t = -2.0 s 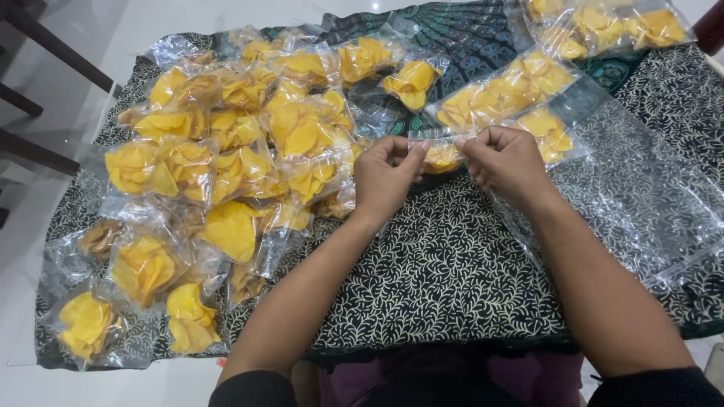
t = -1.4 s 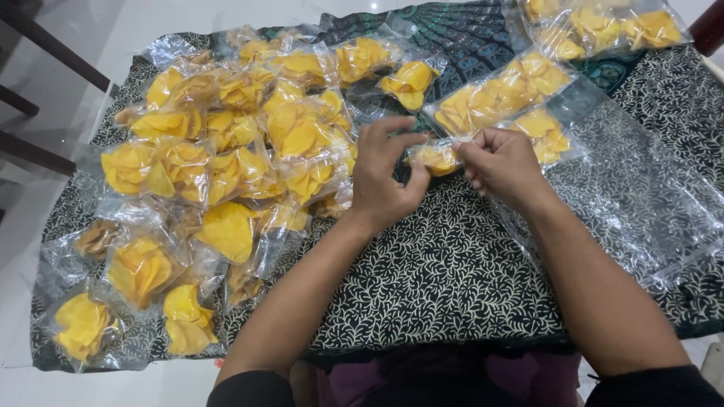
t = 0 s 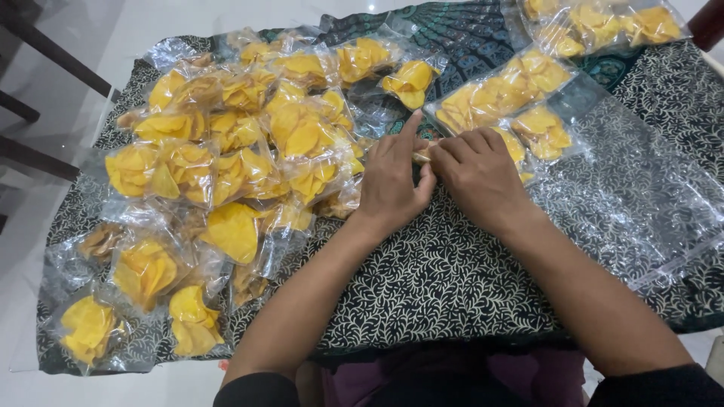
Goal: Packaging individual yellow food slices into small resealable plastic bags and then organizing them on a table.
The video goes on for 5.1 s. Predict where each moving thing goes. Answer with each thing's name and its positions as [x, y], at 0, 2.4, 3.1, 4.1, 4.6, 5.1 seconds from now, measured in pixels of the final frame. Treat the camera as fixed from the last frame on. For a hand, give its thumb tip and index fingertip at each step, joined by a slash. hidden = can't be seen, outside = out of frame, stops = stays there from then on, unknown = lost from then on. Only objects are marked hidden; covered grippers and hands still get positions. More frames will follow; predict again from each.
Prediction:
small packet of yellow slices: [425, 155] [657, 245] [596, 117] [577, 106] stops
large clear bag of packets: [566, 153] [581, 176] [567, 165] stops
left hand: [424, 165]/[418, 112] [603, 254]/[610, 237] [620, 264]/[632, 243] [618, 255]/[635, 236] [594, 289]/[609, 247] [587, 260]/[570, 264]
right hand: [433, 163]/[431, 149] [705, 238]/[688, 234] [638, 137]/[633, 122] [588, 124]/[611, 111] [572, 133]/[607, 115] [577, 138]/[591, 125]

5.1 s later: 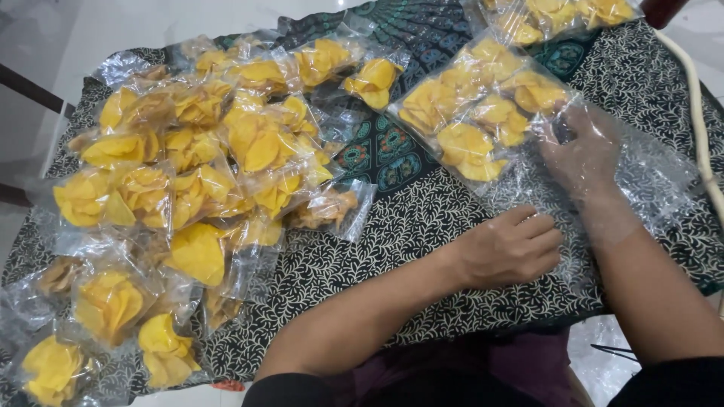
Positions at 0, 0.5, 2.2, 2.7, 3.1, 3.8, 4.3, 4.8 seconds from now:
small packet of yellow slices: [258, 138] [258, 138] [258, 138] [258, 138] [258, 138] [258, 138] [393, 144] [413, 169]
left hand: [557, 249]/[541, 254] [551, 250]/[535, 258] [546, 261]/[538, 265] [546, 259]/[534, 260] [549, 296]/[548, 266] [450, 215]/[451, 195] [429, 192]/[456, 203] [382, 165]/[418, 162]
right hand: [542, 125]/[555, 110] [547, 119]/[553, 133] [666, 94]/[670, 111] [598, 109]/[607, 121] [543, 84]/[556, 68] [308, 155]/[286, 148] [402, 69]/[403, 83] [430, 101]/[424, 116]

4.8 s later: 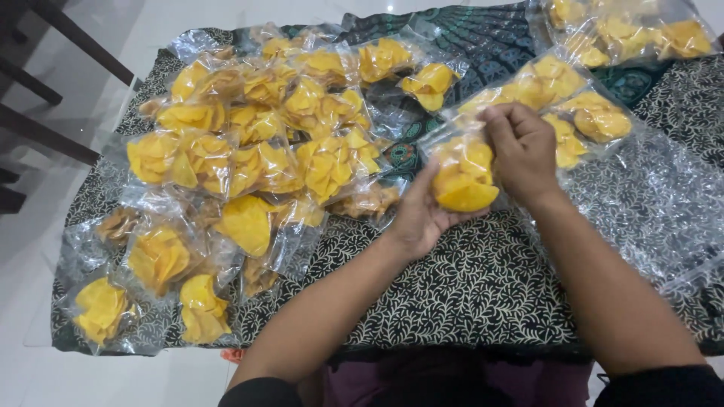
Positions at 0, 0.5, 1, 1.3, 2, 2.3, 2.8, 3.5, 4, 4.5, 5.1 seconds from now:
large clear bag of packets: [594, 170] [594, 170] [594, 170] [594, 170] [586, 165] [590, 167] [588, 169] [592, 177] [593, 188] [580, 145] [557, 145]
small packet of yellow slices: [463, 170] [431, 162] [425, 162] [414, 143] [398, 126] stops
left hand: [433, 162]/[466, 165] [416, 154]/[436, 160] [415, 157]/[430, 159] [422, 154]/[414, 141] [511, 241]/[529, 210] [541, 239]/[558, 222] [555, 235]/[556, 224] [541, 245]/[529, 246] [531, 243]/[526, 241] [510, 213]/[511, 224] [491, 191]/[490, 210]
right hand: [492, 106]/[483, 119] [442, 174]/[450, 167] [443, 172]/[448, 144] [488, 141]/[493, 121] [660, 124]/[681, 121] [656, 130]/[666, 137] [658, 142]/[659, 155] [673, 162]/[671, 157] [696, 186]/[675, 167] [675, 146]/[667, 151] [662, 141]/[647, 158]

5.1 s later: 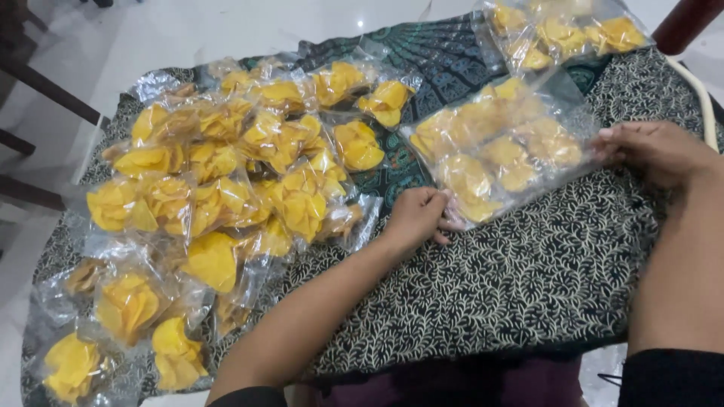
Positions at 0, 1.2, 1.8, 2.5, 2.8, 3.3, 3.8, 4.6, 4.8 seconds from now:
large clear bag of packets: [501, 149] [503, 147] [503, 145] [500, 148] [500, 147] [504, 146] [521, 129] [492, 161] [492, 171]
left hand: [448, 199]/[448, 217] [433, 174]/[436, 187] [438, 181]/[442, 151] [426, 196]/[448, 174] [439, 188]/[441, 176] [445, 190]/[438, 192] [443, 167]/[440, 159] [425, 165]/[385, 142] [434, 175]/[387, 146]
right hand: [602, 133]/[593, 151] [574, 124]/[575, 129] [572, 130]/[576, 136] [577, 138]/[573, 139] [580, 140]/[572, 134] [591, 135]/[576, 127] [589, 109]/[583, 101] [560, 120]/[559, 145] [554, 148]/[551, 149]

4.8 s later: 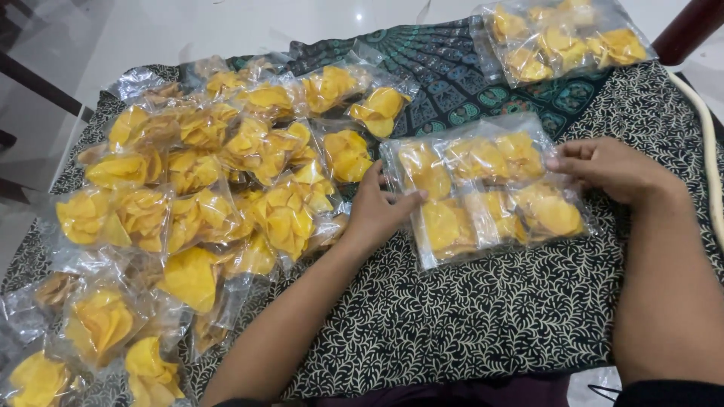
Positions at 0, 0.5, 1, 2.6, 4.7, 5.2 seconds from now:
large clear bag of packets: [484, 189] [486, 188] [476, 178] [441, 53] stops
left hand: [424, 192]/[377, 158] [431, 206]/[392, 164] [422, 197]/[392, 161] [457, 259]/[459, 229] [505, 287]/[506, 237] [459, 199]/[440, 160]
right hand: [549, 167]/[545, 166] [543, 189]/[539, 183] [518, 163]/[518, 164] [466, 36]/[482, 47] unknown

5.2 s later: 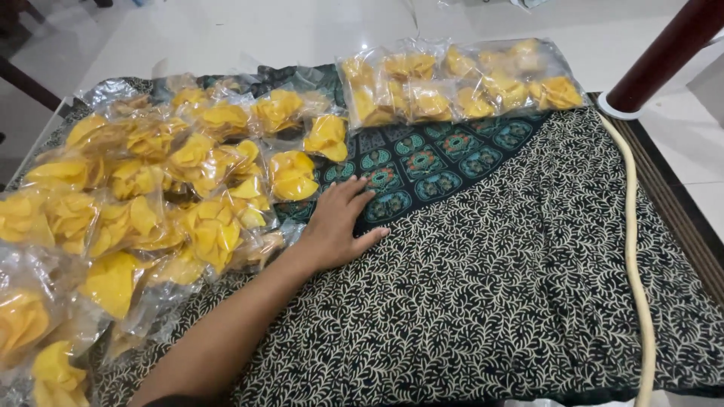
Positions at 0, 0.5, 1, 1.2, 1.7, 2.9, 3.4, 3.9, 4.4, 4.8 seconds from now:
empty clear resealable bag: hidden hidden [613, 196] [494, 160] [423, 209] [425, 189] [428, 189] [427, 187] [428, 185] [418, 184]
small packet of yellow slices: [326, 136] [326, 136] [326, 136] [326, 136] [326, 136] [326, 136] [326, 136] [322, 125] [315, 155] [351, 210]
left hand: [388, 233]/[374, 194] [389, 232]/[379, 198] [367, 232]/[359, 203] [361, 227]/[354, 194] [300, 178]/[345, 175] [353, 207]/[369, 192] [342, 185]/[343, 159] [329, 138]/[323, 129] [298, 173]/[303, 155] [337, 233]/[337, 208]

